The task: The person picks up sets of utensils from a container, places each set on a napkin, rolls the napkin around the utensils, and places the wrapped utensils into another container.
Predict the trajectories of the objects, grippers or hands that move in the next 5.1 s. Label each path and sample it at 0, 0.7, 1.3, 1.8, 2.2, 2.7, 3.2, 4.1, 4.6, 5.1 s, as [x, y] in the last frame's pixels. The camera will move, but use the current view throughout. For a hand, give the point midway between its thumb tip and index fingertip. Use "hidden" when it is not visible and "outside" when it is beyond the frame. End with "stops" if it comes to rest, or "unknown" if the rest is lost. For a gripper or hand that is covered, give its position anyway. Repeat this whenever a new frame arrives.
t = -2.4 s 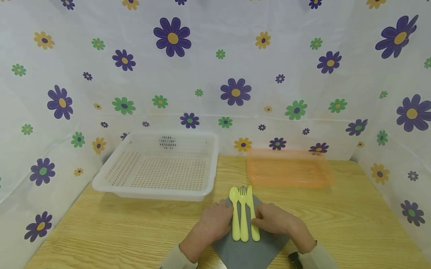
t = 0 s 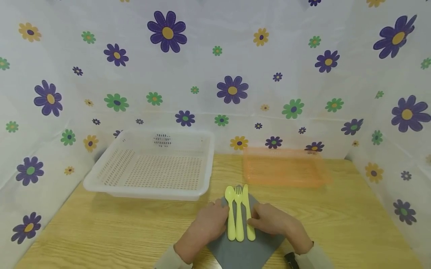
left hand: [217, 213] [217, 212] [217, 212] [216, 221] [211, 245] [214, 244] [213, 243] [214, 240] stops
right hand: [243, 218] [243, 218] [243, 219] [245, 222] [262, 247] [253, 251] [255, 249] [255, 246] [254, 243] [255, 241]

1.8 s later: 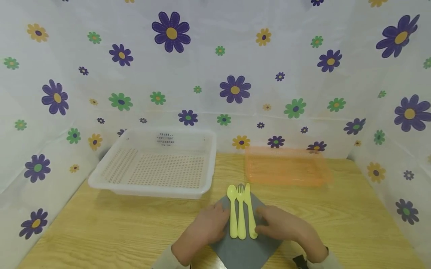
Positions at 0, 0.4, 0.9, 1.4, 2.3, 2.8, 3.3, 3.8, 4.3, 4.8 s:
gray cloth napkin: [246, 232] [246, 232] [246, 232] [246, 232] [247, 230] [247, 230] [246, 230] [246, 229] [246, 222] [245, 221]
left hand: [218, 219] [214, 243] [216, 241] [216, 241] [216, 237] [218, 237] [218, 237] [219, 236] [220, 238] [218, 226]
right hand: [248, 220] [264, 245] [255, 249] [257, 247] [257, 244] [256, 241] [257, 239] [257, 247] [253, 237] [255, 230]

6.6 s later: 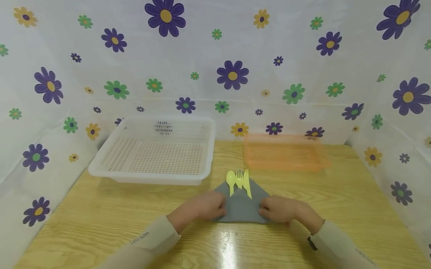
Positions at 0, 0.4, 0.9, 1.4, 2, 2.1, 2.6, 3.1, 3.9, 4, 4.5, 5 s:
left hand: [215, 206] [219, 205] [219, 208] [216, 208] [215, 208] [215, 207] [222, 205] [233, 206] stops
right hand: [254, 209] [251, 209] [247, 209] [256, 212] [260, 212] [260, 212] [260, 213] [262, 214] [258, 210] [258, 206] [263, 205] [262, 207]

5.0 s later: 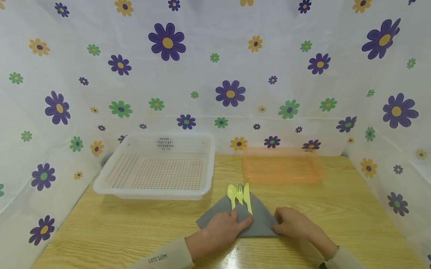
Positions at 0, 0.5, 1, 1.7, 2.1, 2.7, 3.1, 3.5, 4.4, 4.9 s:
left hand: [235, 217] [236, 217] [236, 217] [238, 217] [240, 217] [245, 220] stops
right hand: [263, 219] [261, 212] [264, 225] [260, 221] [258, 223] [252, 225] [252, 219] [251, 222] [254, 227] [254, 229]

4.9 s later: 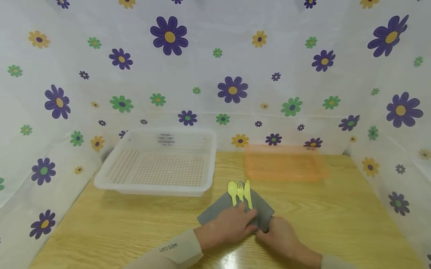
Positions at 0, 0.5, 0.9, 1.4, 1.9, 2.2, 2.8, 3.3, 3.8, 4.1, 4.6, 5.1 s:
left hand: [245, 217] [243, 212] [239, 216] [233, 214] [226, 216] [224, 219] [223, 220] [223, 220] [223, 218] [229, 213] [226, 213] [222, 221]
right hand: [255, 226] [248, 224] [244, 225] [239, 225] [238, 226] [237, 225] [235, 224] stops

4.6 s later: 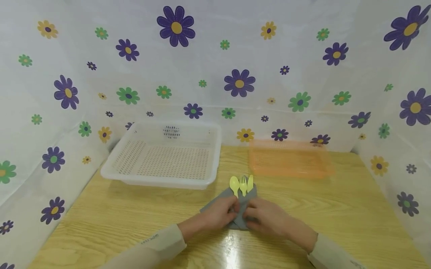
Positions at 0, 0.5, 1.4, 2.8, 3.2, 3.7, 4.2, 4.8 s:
gray cloth napkin: [240, 208] [240, 208] [240, 209] [237, 208] [237, 208] [236, 208] [234, 208] [232, 208]
left hand: [229, 207] [225, 215] [228, 205] [221, 213] [220, 213] [221, 213] [221, 216] [214, 219]

